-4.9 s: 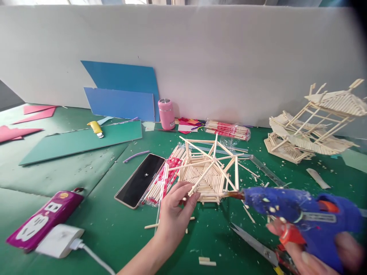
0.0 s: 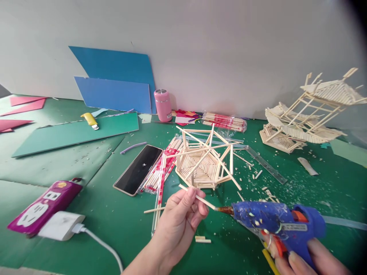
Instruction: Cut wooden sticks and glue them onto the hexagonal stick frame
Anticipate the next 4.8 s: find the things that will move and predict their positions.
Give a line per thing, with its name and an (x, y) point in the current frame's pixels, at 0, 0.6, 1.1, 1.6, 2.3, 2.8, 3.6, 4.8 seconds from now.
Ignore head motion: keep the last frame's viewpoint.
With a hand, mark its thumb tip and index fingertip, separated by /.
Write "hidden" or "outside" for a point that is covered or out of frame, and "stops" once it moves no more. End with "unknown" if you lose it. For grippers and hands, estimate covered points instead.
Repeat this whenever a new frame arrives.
short wooden stick: (198, 198) (199, 196) (203, 202) (218, 196) (212, 190) (209, 183) (211, 178) (212, 176)
left hand: (198, 187)/(205, 197) (199, 189)/(206, 197) (206, 193)/(214, 200) (218, 188)/(224, 194) (212, 188)/(217, 187) (186, 192)/(180, 183) (194, 180)/(197, 176) (195, 179)/(197, 181)

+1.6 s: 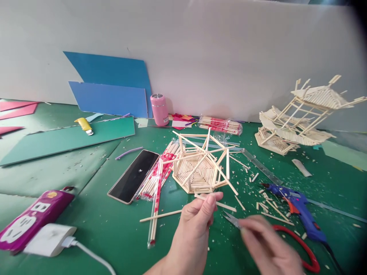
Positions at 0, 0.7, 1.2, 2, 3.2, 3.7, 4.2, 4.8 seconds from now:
short wooden stick: (216, 202) (209, 196) (207, 189) (208, 184) (209, 182) stops
left hand: (215, 194)/(222, 199) (209, 194)/(215, 192) (184, 199)/(177, 189) (191, 186)/(195, 181) (193, 185)/(194, 187) (193, 185)/(194, 186) (194, 186)/(195, 182) (197, 186)/(200, 178)
right hand: (235, 231)/(234, 222) (210, 198)/(205, 199) (209, 187)/(208, 198) (211, 181)/(211, 196) (212, 179)/(211, 192) (212, 179)/(211, 191) (211, 180)/(208, 191) (202, 177)/(196, 180)

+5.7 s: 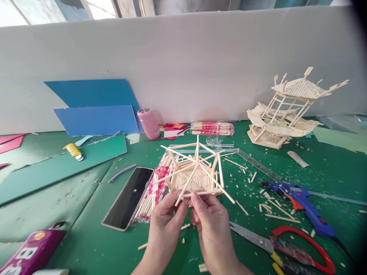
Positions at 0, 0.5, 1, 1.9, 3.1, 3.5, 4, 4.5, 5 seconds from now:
left hand: (192, 202)/(196, 195) (191, 201)/(193, 193) (191, 200)/(195, 194) (192, 199)/(196, 193) (188, 202)/(188, 191) (185, 203)/(187, 193) (184, 202)/(187, 191) (184, 202)/(187, 194) (185, 203)/(189, 194)
right hand: (194, 193)/(190, 197) (197, 193)/(191, 194) (201, 192)/(194, 197) (201, 192)/(196, 205) (210, 206)/(206, 204) (218, 214)/(219, 193) stops

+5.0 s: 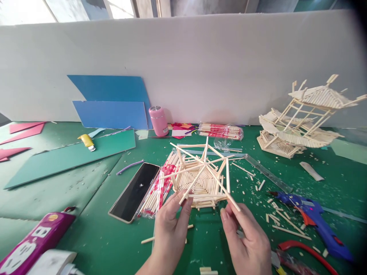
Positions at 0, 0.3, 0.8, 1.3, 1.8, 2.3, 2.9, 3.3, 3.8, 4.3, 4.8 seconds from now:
left hand: (191, 202)/(196, 194) (191, 202)/(194, 193) (187, 206)/(186, 192) (187, 204)/(191, 196) (186, 202)/(191, 194) (186, 203)/(191, 194) (191, 201)/(190, 187) (187, 205)/(186, 189) stops
right hand: (225, 217)/(224, 197) (226, 216)/(225, 197) (228, 219)/(228, 196) (227, 218)/(227, 196) (227, 218)/(227, 197) (227, 218)/(226, 198) (228, 218)/(226, 200) (229, 218)/(227, 198) (228, 219)/(224, 202) (228, 219)/(225, 198) (228, 217)/(222, 209)

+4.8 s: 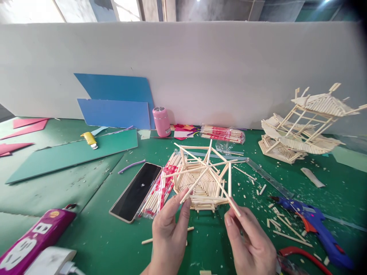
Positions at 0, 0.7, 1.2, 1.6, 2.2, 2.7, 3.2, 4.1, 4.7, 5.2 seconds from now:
wooden stick: (168, 235) (168, 235) (168, 235) (168, 235) (168, 235) (168, 235) (168, 235) (193, 241) (207, 218) (205, 197)
left hand: (189, 204)/(192, 192) (189, 204)/(190, 190) (190, 204)/(192, 192) (191, 205)/(193, 193) (192, 205)/(195, 193) (191, 204)/(196, 194) (175, 220)/(173, 201) (182, 249)/(192, 245) (185, 224)/(192, 227) (183, 202)/(192, 199)
right hand: (230, 220)/(225, 212) (230, 222)/(225, 217) (229, 222)/(227, 203) (249, 216)/(253, 199) (241, 216)/(232, 201) (238, 218)/(232, 201) (253, 226)/(253, 214) (223, 259)/(216, 248) (216, 215)/(208, 211) (253, 219)/(251, 213)

